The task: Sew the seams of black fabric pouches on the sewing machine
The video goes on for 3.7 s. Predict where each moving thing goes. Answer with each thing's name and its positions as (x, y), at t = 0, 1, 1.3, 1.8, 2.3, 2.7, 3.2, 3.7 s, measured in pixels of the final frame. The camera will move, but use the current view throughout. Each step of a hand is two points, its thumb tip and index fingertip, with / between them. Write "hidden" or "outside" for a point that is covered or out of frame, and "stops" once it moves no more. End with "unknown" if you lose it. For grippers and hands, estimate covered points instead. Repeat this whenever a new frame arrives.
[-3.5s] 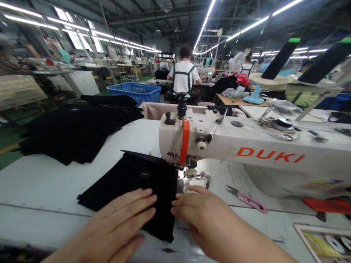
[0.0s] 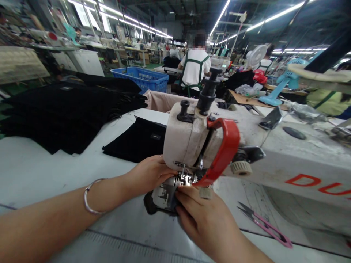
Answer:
black fabric zipper pouch: (140, 144) (132, 231) (132, 235) (133, 234) (136, 236) (136, 236) (128, 227) (130, 226)
right hand: (182, 205)/(174, 197) (180, 215)/(176, 215) (180, 220)/(173, 218) (182, 217)/(175, 213) (182, 227)/(175, 227) (179, 229)/(173, 233) outside/(158, 253) outside

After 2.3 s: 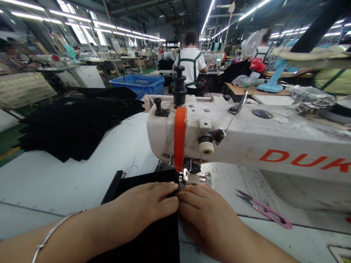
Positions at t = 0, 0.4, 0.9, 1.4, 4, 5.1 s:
black fabric zipper pouch: (140, 226) (140, 227) (133, 219) (135, 219) (148, 174) (153, 144)
left hand: (163, 206)/(177, 207) (170, 199)/(181, 201) outside/(169, 249) outside/(173, 262) (165, 221)/(176, 217) (172, 168)/(178, 165)
right hand: (183, 217)/(176, 217) (179, 218)/(174, 222) (171, 262)/(162, 242) outside unknown

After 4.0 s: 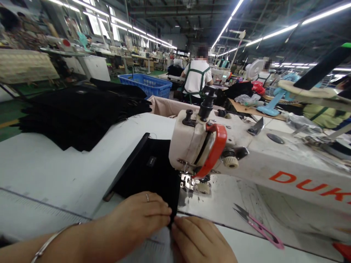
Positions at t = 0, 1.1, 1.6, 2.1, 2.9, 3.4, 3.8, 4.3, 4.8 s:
black fabric zipper pouch: (151, 175) (159, 146) (156, 148) (149, 169) (132, 220) (134, 216) (132, 215) (142, 180) (147, 159)
left hand: (164, 227)/(175, 223) (174, 173)/(179, 171) (172, 174)/(181, 175) unknown

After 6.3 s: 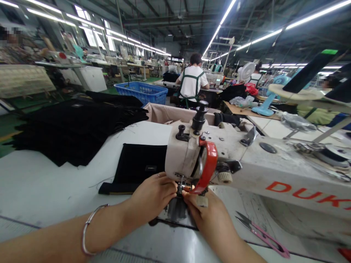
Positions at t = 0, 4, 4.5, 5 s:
black fabric zipper pouch: (85, 107) (103, 240) hidden hidden
left hand: (177, 190)/(178, 195) (135, 212)/(135, 213) outside unknown
right hand: (189, 199)/(181, 195) outside outside unknown

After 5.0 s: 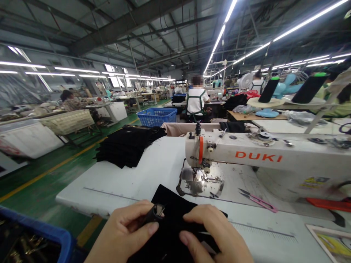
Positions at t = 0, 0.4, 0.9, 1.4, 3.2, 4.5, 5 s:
black fabric zipper pouch: (173, 223) (172, 223) (171, 226) (168, 241) (162, 184) (166, 189) (167, 185)
left hand: (159, 224)/(162, 225) (159, 227)/(164, 223) (158, 230)/(164, 229) (152, 237)/(159, 233) (195, 166)/(194, 164) (190, 182)/(199, 181) (174, 211)/(187, 191)
right hand: (186, 233)/(184, 228) (184, 241)/(182, 234) (186, 237)/(182, 235) (175, 262)/outside (194, 185)/(191, 189) (200, 189)/(191, 189) (194, 204)/(187, 200)

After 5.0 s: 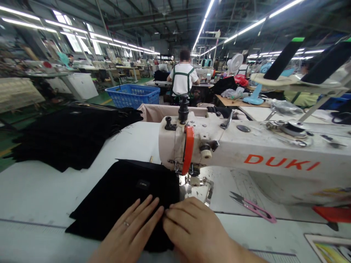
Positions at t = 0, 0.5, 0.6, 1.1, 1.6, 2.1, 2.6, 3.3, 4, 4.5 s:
black fabric zipper pouch: (132, 201) (135, 202) (135, 202) (136, 202) (136, 203) (136, 203) (135, 203) (137, 203) (133, 205) (136, 192)
left hand: (143, 235)/(162, 209) outside/(166, 233) (153, 258)/(170, 231) (162, 242)/(171, 220) (146, 241)/(156, 253) (148, 227)/(153, 233) (153, 248)/(158, 218) (143, 220)/(159, 202) (168, 207)/(180, 196) (170, 236)/(179, 209)
right hand: (172, 232)/(161, 225) (184, 246)/(171, 231) (206, 223)/(188, 211) (190, 218)/(193, 220) (182, 251)/(181, 251) (191, 250)/(182, 255) (182, 254)/outside (178, 253)/(172, 252) (176, 249)/(171, 256) (180, 239)/(172, 243)

